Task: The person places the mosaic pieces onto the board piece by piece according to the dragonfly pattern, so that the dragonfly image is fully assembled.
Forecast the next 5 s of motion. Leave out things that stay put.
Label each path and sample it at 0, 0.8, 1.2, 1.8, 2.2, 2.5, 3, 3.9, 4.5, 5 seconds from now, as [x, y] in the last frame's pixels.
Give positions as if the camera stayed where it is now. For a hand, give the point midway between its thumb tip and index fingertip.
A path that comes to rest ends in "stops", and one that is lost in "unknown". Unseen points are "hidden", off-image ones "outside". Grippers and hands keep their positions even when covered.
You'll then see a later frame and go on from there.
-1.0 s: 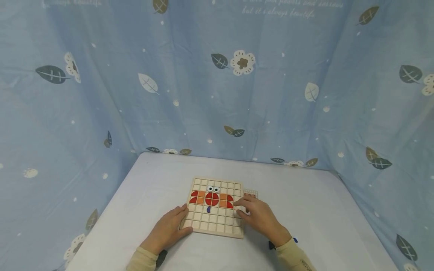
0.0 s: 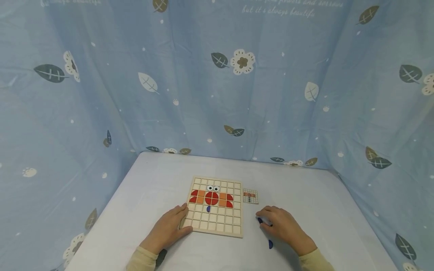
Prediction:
blue semicircle mosaic piece: [260, 220] [259, 220] [261, 220] [252, 215] [239, 210] [231, 209] [220, 206] [213, 207] stops
right hand: [258, 224] [259, 225] [259, 226] [250, 219] [236, 215] [228, 214] [216, 210] [209, 213] [208, 212] [210, 209]

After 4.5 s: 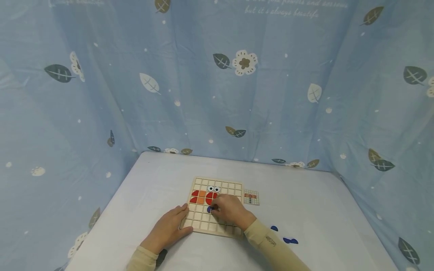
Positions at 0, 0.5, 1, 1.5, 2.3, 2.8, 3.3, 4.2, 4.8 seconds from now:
right hand: [209, 213] [211, 210] [227, 206] [251, 212] [271, 232] [271, 233] stops

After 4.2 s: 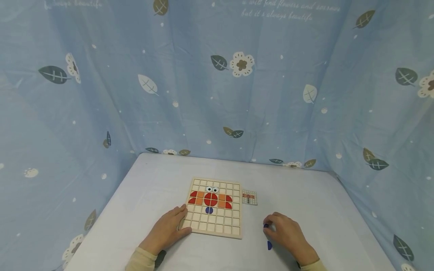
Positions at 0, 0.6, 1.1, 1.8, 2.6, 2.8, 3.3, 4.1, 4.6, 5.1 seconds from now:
blue semicircle mosaic piece: [266, 226] [267, 226] [260, 223] [238, 218] [216, 214] [212, 212] [206, 214] [206, 217] stops
right hand: [265, 232] [266, 232] [258, 228] [235, 223] [214, 218] [210, 216] [202, 218] [202, 223] [203, 216] [216, 200]

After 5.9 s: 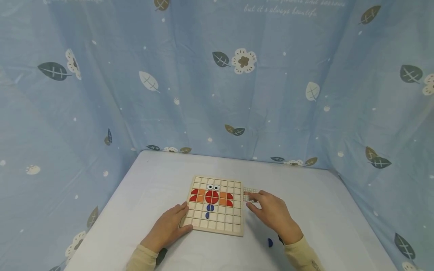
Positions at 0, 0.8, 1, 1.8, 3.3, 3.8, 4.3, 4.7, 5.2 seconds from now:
blue semicircle mosaic piece: [286, 238] [286, 238] hidden hidden [270, 223] [255, 216] [232, 215] [217, 213] [213, 214]
right hand: [247, 206] [282, 230] [284, 236] [283, 245] [269, 229] [253, 222] [229, 220] [214, 218] [208, 219]

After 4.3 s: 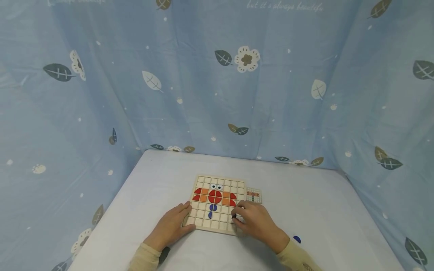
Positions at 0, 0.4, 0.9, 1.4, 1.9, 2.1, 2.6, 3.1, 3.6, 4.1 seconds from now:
blue semicircle mosaic piece: [234, 216] [220, 213] [215, 214] stops
right hand: [231, 220] [216, 218] [210, 219] [212, 220] [211, 220] [211, 220] [218, 216] [239, 213] [262, 222] [283, 235]

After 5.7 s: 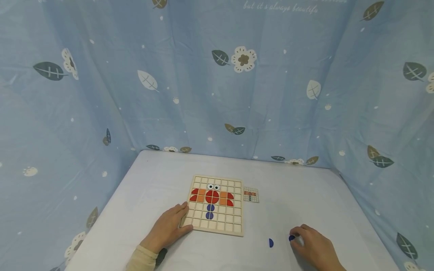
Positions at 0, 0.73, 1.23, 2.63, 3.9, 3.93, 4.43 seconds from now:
blue semicircle mosaic piece: [292, 238] [290, 236] [276, 226] [218, 219] [207, 223] stops
right hand: [292, 245] [289, 243] [274, 234] [216, 224] [202, 228] stops

